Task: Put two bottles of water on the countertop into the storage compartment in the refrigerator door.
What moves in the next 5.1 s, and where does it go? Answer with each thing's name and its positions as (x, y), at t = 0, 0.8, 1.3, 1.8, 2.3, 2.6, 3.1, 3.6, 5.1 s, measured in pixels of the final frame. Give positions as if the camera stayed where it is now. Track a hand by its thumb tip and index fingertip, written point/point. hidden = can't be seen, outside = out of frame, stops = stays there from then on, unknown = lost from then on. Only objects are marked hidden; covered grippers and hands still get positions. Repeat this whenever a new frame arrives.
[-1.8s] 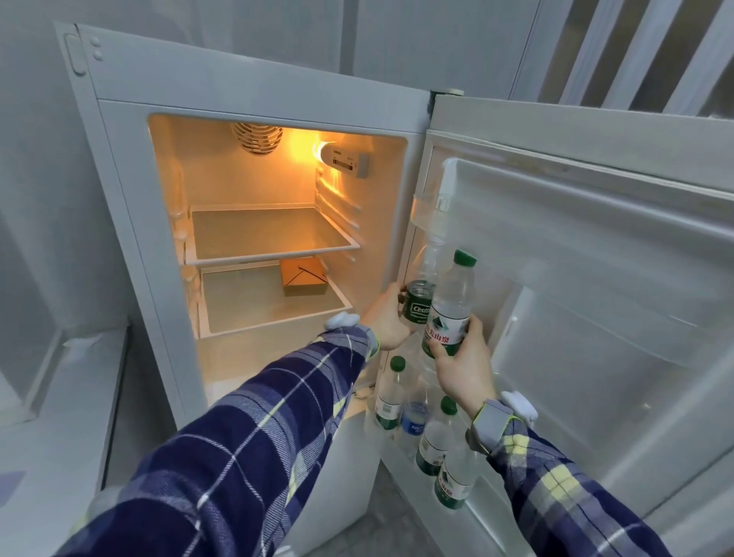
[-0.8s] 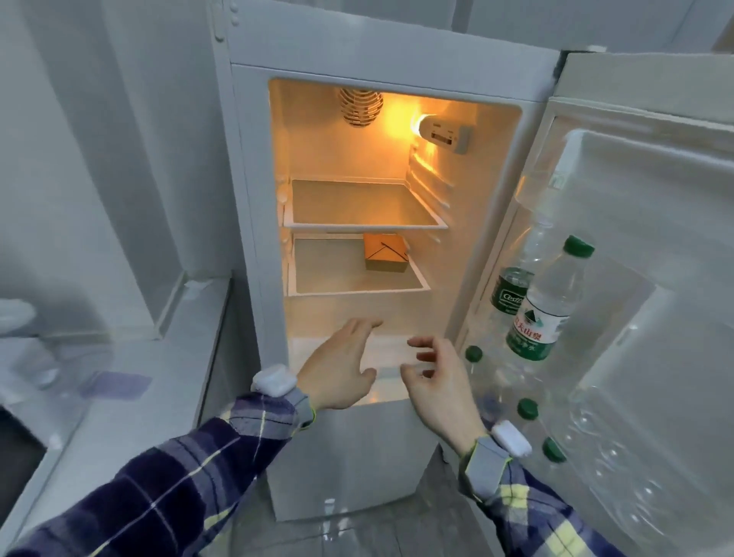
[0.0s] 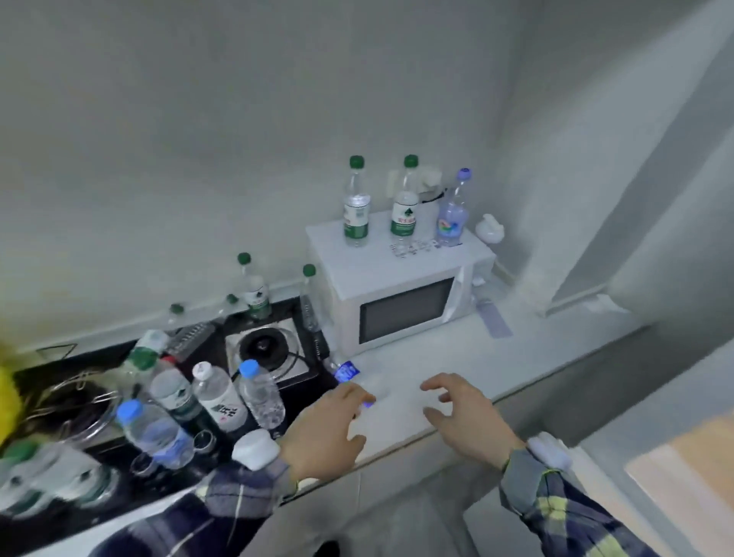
blue-capped clear bottle without label: (262, 394) (262, 394) (257, 406) (275, 429) (410, 475) (568, 516) outside outside hidden
blue-capped bottle with blue label: (157, 434) (157, 434) (158, 433) (168, 444) (356, 424) (503, 427) (679, 512) outside outside
left hand: (364, 436)/(375, 401) (186, 459)/(195, 424) (134, 425)/(137, 396) (160, 430)/(162, 409) (349, 422)/(353, 404) (498, 428)/(515, 422) (693, 492)/outside outside outside
right hand: (426, 406)/(421, 387) (245, 410)/(242, 370) (246, 404)/(240, 399) (264, 410)/(259, 399) (407, 446)/(406, 436) (592, 494)/(589, 474) outside outside unknown

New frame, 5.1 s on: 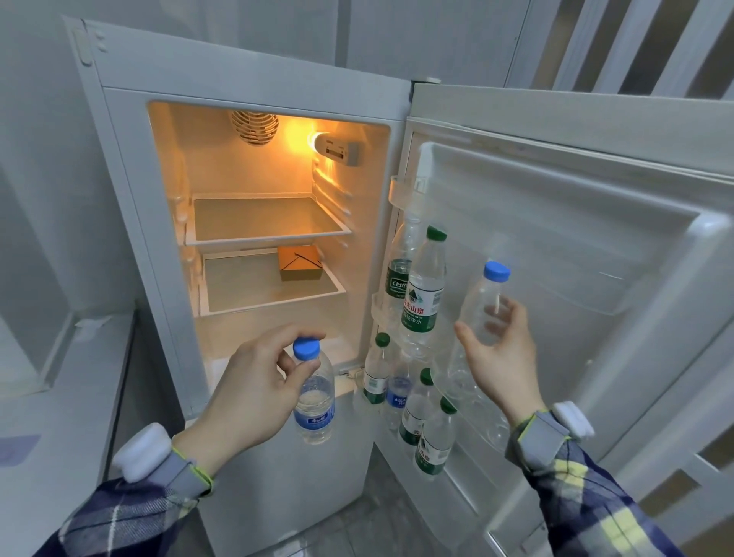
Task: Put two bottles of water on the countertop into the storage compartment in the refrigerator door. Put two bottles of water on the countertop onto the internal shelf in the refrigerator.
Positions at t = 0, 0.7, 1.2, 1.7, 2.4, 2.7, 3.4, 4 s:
blue-capped bottle with blue label: (312, 393) (319, 395) (409, 416) (521, 343) (524, 353) (525, 352) (517, 357) hidden
left hand: (315, 361)/(325, 340) (323, 363)/(333, 340) (399, 363)/(406, 341) (385, 406)/(392, 384) (369, 411)/(375, 395) (363, 412)/(367, 398) (283, 417)/(286, 404) (126, 503)/(116, 494)
right hand: (457, 322)/(497, 297) (461, 334)/(513, 307) (396, 446)/(408, 375) (486, 359)/(521, 322) (494, 354)/(543, 335) (493, 371)/(555, 346) (316, 407)/(315, 386) (156, 452)/(141, 443)

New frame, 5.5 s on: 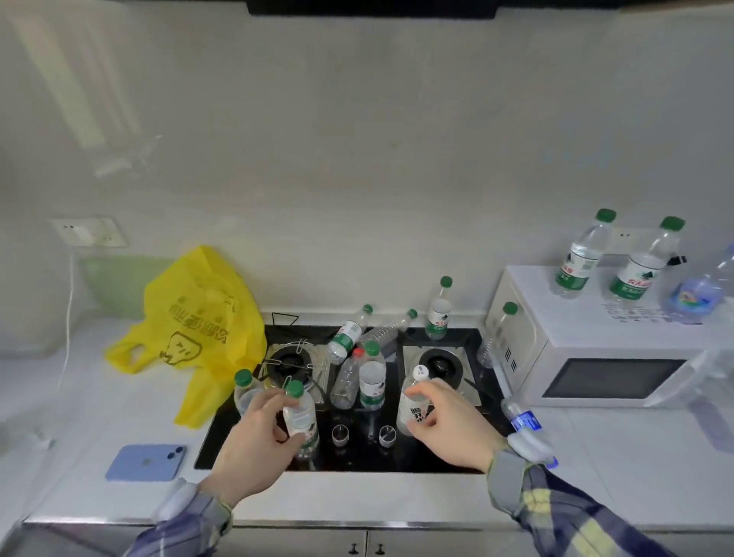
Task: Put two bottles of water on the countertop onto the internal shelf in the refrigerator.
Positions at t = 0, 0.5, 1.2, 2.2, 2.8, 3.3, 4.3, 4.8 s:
green-capped water bottle with white and green label: (372, 377) (372, 377) (360, 390) (448, 449) outside outside hidden hidden
green-capped water bottle with white and green label: (248, 394) (248, 394) (239, 410) (387, 393) (661, 540) outside outside outside
left hand: (302, 436)/(299, 406) (249, 396)/(247, 363) (248, 416)/(251, 406) (391, 394)/(402, 385) (657, 525)/(666, 523) outside outside outside
right hand: (407, 422)/(402, 392) (359, 382)/(363, 341) (358, 393)/(355, 379) (454, 434)/(454, 417) outside outside unknown

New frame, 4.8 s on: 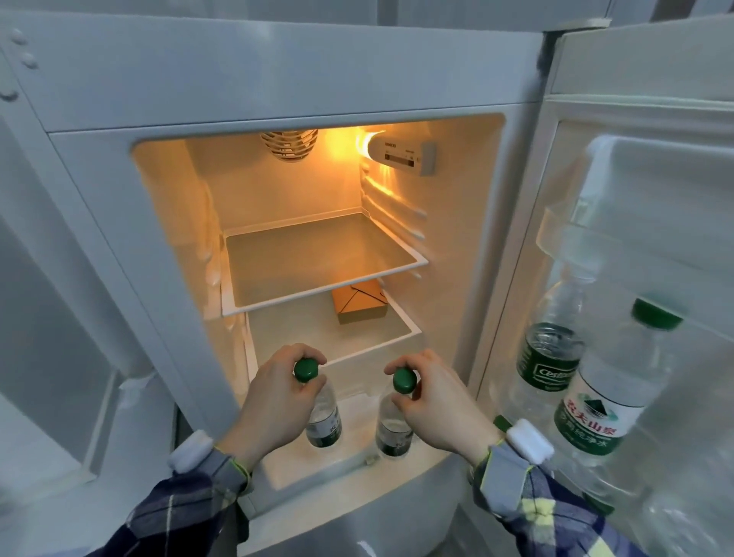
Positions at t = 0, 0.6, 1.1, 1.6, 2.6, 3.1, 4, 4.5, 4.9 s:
green-capped water bottle with white and green label: (397, 413) (310, 345) (267, 341) (269, 286) (230, 234) stops
green-capped water bottle with white and green label: (319, 405) (276, 422) (249, 434) (242, 421) (225, 409) (229, 404) (281, 239) (272, 227) (269, 224)
left hand: (322, 376)/(324, 360) (297, 389)/(299, 373) (274, 407)/(277, 389) (267, 394)/(270, 377) (260, 380)/(261, 362) (260, 364)/(262, 347) (191, 300)/(193, 237) (195, 301)/(197, 249) (196, 304)/(198, 262)
right hand: (395, 390)/(385, 367) (304, 316)/(311, 295) (267, 310)/(285, 296) (250, 243)/(262, 217) (223, 280)/(240, 254) (265, 299)/(268, 253) (267, 254)/(281, 227) (265, 250)/(283, 235) (271, 273)/(286, 258)

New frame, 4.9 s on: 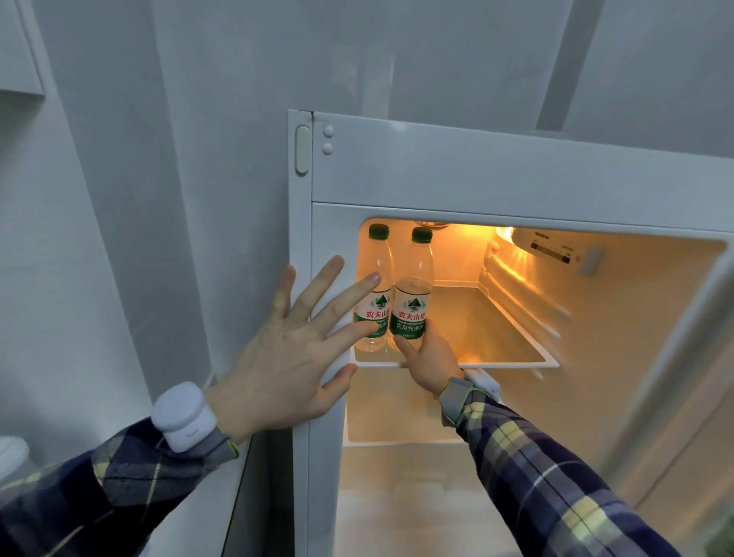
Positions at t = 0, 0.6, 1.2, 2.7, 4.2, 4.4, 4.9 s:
left hand: (352, 362)/(364, 322) (336, 448)/(362, 393) outside unknown
right hand: (398, 336)/(412, 323) (397, 411)/(420, 360) outside unknown

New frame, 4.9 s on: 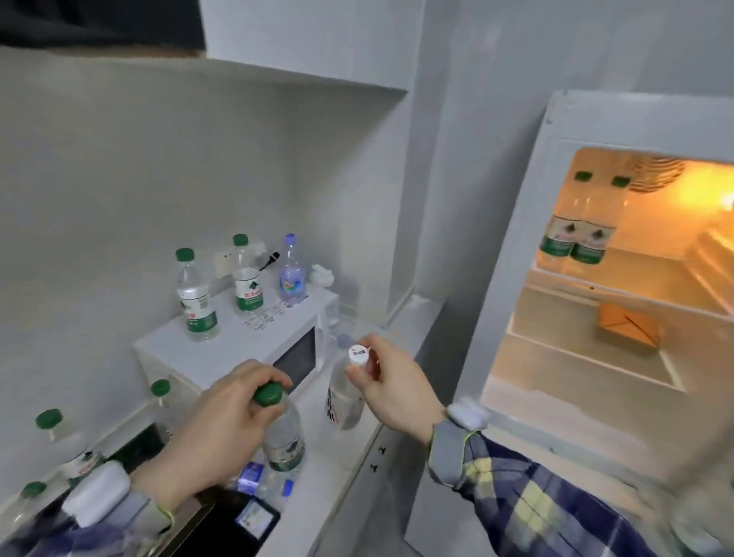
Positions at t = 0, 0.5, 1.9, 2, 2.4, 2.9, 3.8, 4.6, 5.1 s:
white-capped bottle with white label: (347, 388) (555, 315) (646, 238) (644, 237) (635, 236) stops
green-capped water bottle with white and green label: (280, 428) (447, 335) (551, 259) (551, 261) (551, 268) (568, 273) (708, 247) (694, 243) (682, 231)
left hand: (279, 413)/(289, 395) (450, 304)/(461, 285) (561, 233)/(571, 220) (561, 236)/(571, 223) (564, 244)/(573, 231) (584, 249)/(596, 233) (563, 203)/(541, 143) (558, 199)/(532, 153) (556, 196)/(531, 155)
right hand: (348, 366)/(355, 364) (568, 258)/(571, 252) (638, 218)/(664, 221) (629, 237)/(649, 241) (617, 249)/(635, 252) (583, 293)/(585, 269) (675, 256)/(697, 253) (666, 251)/(703, 253) (663, 239)/(683, 244)

